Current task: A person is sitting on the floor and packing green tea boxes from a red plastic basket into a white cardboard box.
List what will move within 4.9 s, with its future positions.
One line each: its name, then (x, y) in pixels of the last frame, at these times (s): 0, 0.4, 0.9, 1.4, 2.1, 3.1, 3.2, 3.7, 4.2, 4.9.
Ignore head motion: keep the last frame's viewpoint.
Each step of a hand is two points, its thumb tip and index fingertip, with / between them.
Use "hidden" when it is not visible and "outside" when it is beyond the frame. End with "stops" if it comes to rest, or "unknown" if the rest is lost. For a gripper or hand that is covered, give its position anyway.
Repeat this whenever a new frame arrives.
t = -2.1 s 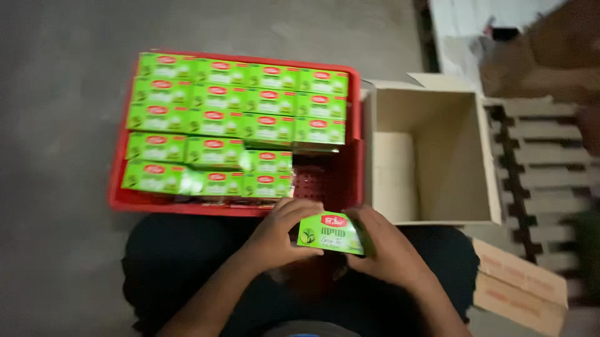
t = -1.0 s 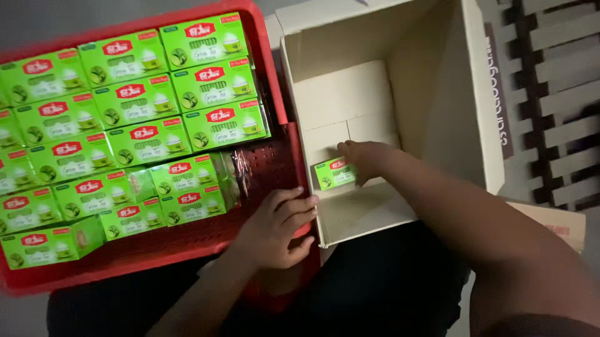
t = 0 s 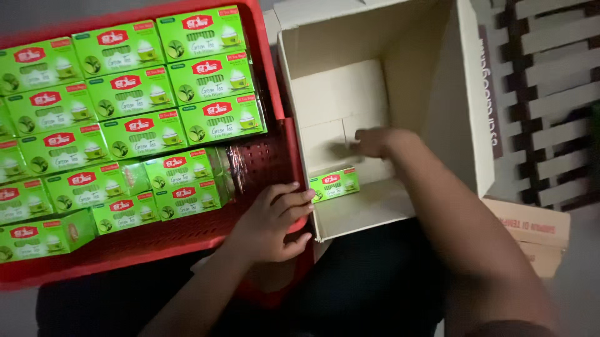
green tea box: (86, 186) (86, 186) (86, 186) (86, 186) (224, 169) (292, 299) (331, 275) (398, 172) (376, 166) (384, 182)
left hand: (310, 240)/(315, 214) (309, 244)/(313, 217) (266, 276)/(268, 250) (86, 261)/(75, 243) (203, 197)/(205, 162) outside/(253, 280) (288, 308)/(279, 260) (315, 247)/(331, 214) stops
right hand: (345, 154)/(358, 143) (368, 211)/(372, 209) (375, 214)/(373, 213) (338, 212)/(326, 192) (350, 271)/(344, 242) (327, 328)/(308, 288) (368, 311)/(360, 273) (421, 204)/(425, 156) (390, 164)/(387, 161) (365, 176)/(342, 176)

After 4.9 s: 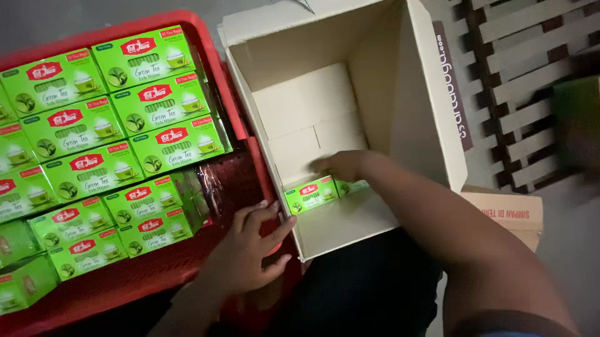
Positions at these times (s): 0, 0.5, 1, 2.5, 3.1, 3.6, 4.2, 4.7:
green tea box: (13, 290) (13, 290) (13, 290) outside (20, 287) outside outside outside
left hand: (288, 262)/(295, 225) (288, 261)/(295, 224) (285, 260)/(295, 221) (4, 317)/outside (48, 303)/outside outside outside outside
right hand: (337, 178)/(314, 181) (347, 191)/(309, 185) (349, 137)/(336, 118) (259, 221)/(241, 209) (287, 236)/(256, 211) (228, 218)/(231, 186) (169, 255)/(168, 222) outside

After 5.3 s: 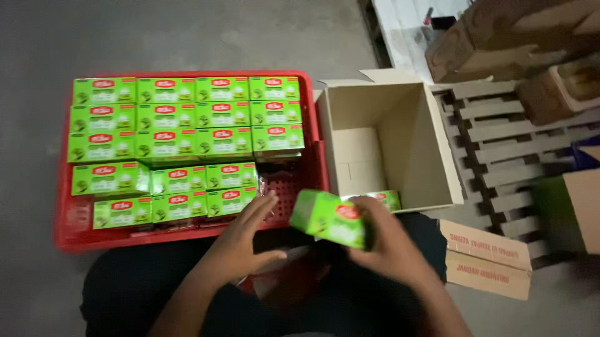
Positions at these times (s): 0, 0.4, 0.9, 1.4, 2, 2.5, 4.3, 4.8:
green tea box: (330, 219) (410, 168) (357, 169) (341, 186) stops
left hand: (285, 258)/(278, 200) (326, 238)/(341, 201) (327, 232)/(340, 189) (329, 230)/(337, 195) (328, 228)/(341, 192) (330, 226)/(343, 187) (116, 188)/(89, 178) (135, 194)/(87, 190)
right hand: (352, 249)/(351, 205) (418, 198)/(429, 165) (376, 188)/(364, 165) (357, 193)/(339, 183) (360, 196)/(344, 181) (375, 163)/(364, 153) unknown

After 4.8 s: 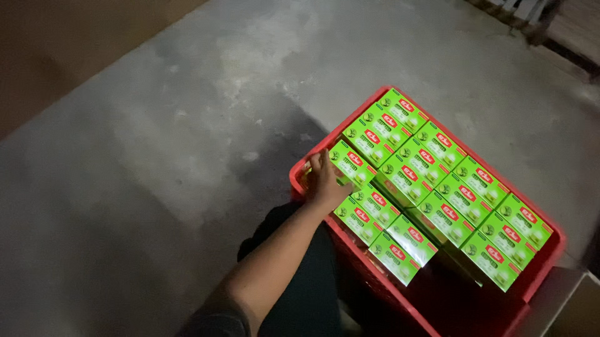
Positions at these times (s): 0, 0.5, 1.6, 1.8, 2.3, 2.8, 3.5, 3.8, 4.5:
green tea box: (352, 164) (369, 197) outside outside outside outside outside outside outside
left hand: (351, 190)/(329, 158) (349, 214)/(349, 184) outside outside outside outside outside outside outside

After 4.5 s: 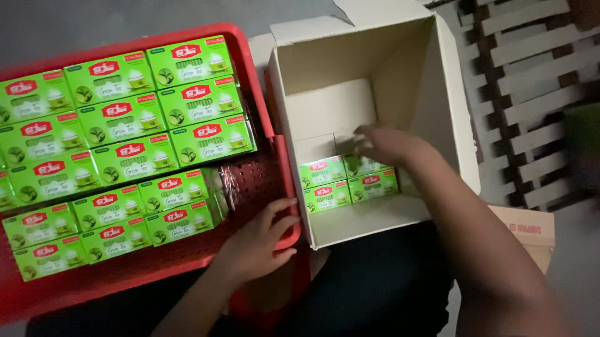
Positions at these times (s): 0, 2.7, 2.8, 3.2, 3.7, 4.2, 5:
green tea box: hidden outside outside (150, 318) (321, 287) (386, 181) (314, 148)
left hand: (294, 256)/(296, 227) outside outside outside/(114, 289) (278, 314)/(267, 247) (293, 274)/(296, 216) (291, 263)/(297, 211)

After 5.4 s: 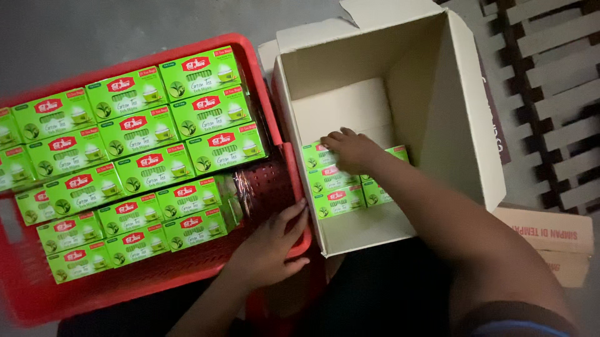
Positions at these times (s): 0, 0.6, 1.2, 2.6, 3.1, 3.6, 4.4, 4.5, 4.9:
green tea box: (85, 189) (85, 189) (85, 189) (85, 189) (86, 196) (11, 280) outside outside (393, 228)
left hand: (306, 267)/(310, 216) (305, 264)/(309, 215) (305, 270)/(308, 217) (73, 231)/(43, 210) (97, 220)/(57, 214) (46, 286)/outside outside/(224, 335) outside/(243, 316) (297, 291)/(302, 243)
right hand: (342, 168)/(323, 146) (337, 169)/(322, 137) (365, 236)/(359, 214) unknown

